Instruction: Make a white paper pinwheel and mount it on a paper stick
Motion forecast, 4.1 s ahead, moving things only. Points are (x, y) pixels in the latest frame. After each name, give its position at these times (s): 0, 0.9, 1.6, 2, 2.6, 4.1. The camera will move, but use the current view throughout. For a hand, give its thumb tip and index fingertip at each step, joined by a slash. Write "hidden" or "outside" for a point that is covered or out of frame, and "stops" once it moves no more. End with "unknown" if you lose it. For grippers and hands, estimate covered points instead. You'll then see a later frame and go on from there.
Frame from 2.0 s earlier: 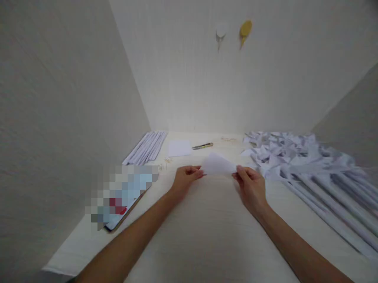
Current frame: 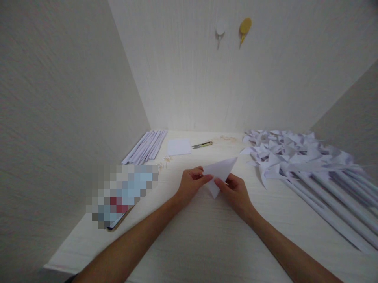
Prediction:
left hand: (215, 176)/(212, 180) (212, 173)/(207, 180) (211, 174)/(206, 173) (212, 174)/(204, 174) (215, 176)/(208, 173) (222, 182)/(216, 179)
right hand: (214, 180)/(212, 177) (210, 182)/(213, 189) (211, 181)/(214, 189) (211, 180)/(214, 187) (210, 180)/(215, 193) (227, 168)/(226, 181)

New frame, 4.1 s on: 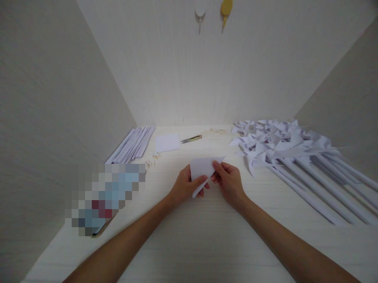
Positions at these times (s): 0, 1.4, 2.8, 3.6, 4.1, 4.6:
left hand: (209, 175)/(204, 173) (212, 180)/(201, 168) (212, 182)/(202, 169) stops
right hand: (213, 161)/(214, 173) (214, 161)/(214, 172) (221, 159)/(222, 167) (222, 158)/(222, 159) stops

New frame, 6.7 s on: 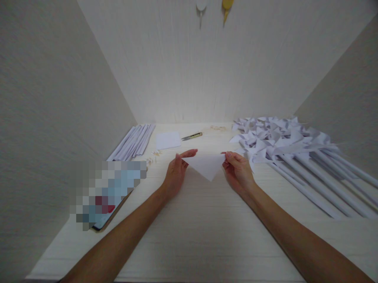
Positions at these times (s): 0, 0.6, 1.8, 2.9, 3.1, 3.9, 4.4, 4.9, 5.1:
left hand: (178, 152)/(195, 153) (196, 160)/(198, 159) (197, 160)/(199, 161) (188, 155)/(196, 159) (189, 155)/(195, 158) (188, 155)/(195, 156) (188, 155)/(196, 153) (185, 154)/(195, 155) (184, 154)/(194, 154)
right hand: (225, 153)/(226, 157) (218, 157)/(216, 156) (209, 163)/(211, 162) (211, 161)/(213, 161) (212, 161)/(213, 161) (225, 152)/(217, 155) stops

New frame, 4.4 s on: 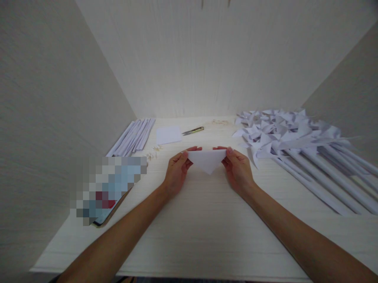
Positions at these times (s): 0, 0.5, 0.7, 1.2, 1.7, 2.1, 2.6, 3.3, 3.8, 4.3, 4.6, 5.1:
left hand: (189, 150)/(197, 148) (186, 149)/(196, 150) (185, 148)/(196, 149) (187, 149)/(197, 150) (188, 150)/(197, 151) (189, 150)/(198, 152) (196, 151)/(201, 155) (201, 157)/(202, 158) (200, 157)/(202, 157) (201, 158)/(203, 157) (199, 156)/(201, 156) (199, 155)/(200, 156)
right hand: (228, 146)/(220, 150) (228, 147)/(220, 151) (227, 147)/(219, 151) (228, 147)/(221, 154) (226, 147)/(223, 155) (226, 147)/(222, 156) (216, 153)/(215, 155) (213, 156)/(212, 157) (212, 157)/(211, 156) (214, 157)/(214, 157) (219, 152)/(216, 155) (224, 149)/(222, 154)

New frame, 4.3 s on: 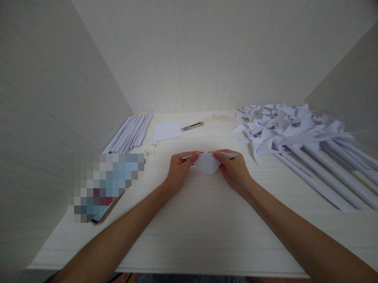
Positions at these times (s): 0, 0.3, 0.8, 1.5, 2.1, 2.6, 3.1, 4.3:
white paper folded into a triangle: (207, 161) (207, 159) (208, 158) (209, 157) (212, 158) (214, 167) (222, 163) (213, 180)
left hand: (200, 154)/(202, 153) (198, 152)/(200, 152) (197, 151)/(199, 152) (188, 146)/(196, 150) (192, 152)/(195, 158) (204, 162)/(193, 172) (205, 160)/(193, 171) (211, 168)/(199, 178)
right hand: (213, 153)/(213, 153) (218, 148)/(215, 151) (223, 145)/(221, 149) (230, 142)/(224, 148) (231, 141)/(230, 157) (225, 144)/(231, 159) (233, 140)/(236, 154) (218, 149)/(226, 164)

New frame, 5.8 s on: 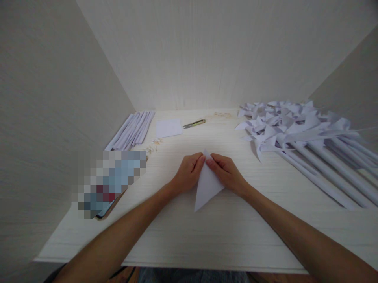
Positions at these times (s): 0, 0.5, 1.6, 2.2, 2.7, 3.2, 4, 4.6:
white paper folded into a triangle: (208, 183) (208, 188) (207, 177) (210, 175) (212, 170) (217, 166) (222, 158) (224, 156)
right hand: (204, 160)/(213, 170) (203, 164)/(212, 174) (208, 157)/(215, 166) (211, 154)/(218, 164) (216, 150)/(223, 161) (221, 146)/(226, 158) (228, 142)/(233, 155) (232, 140)/(236, 153)

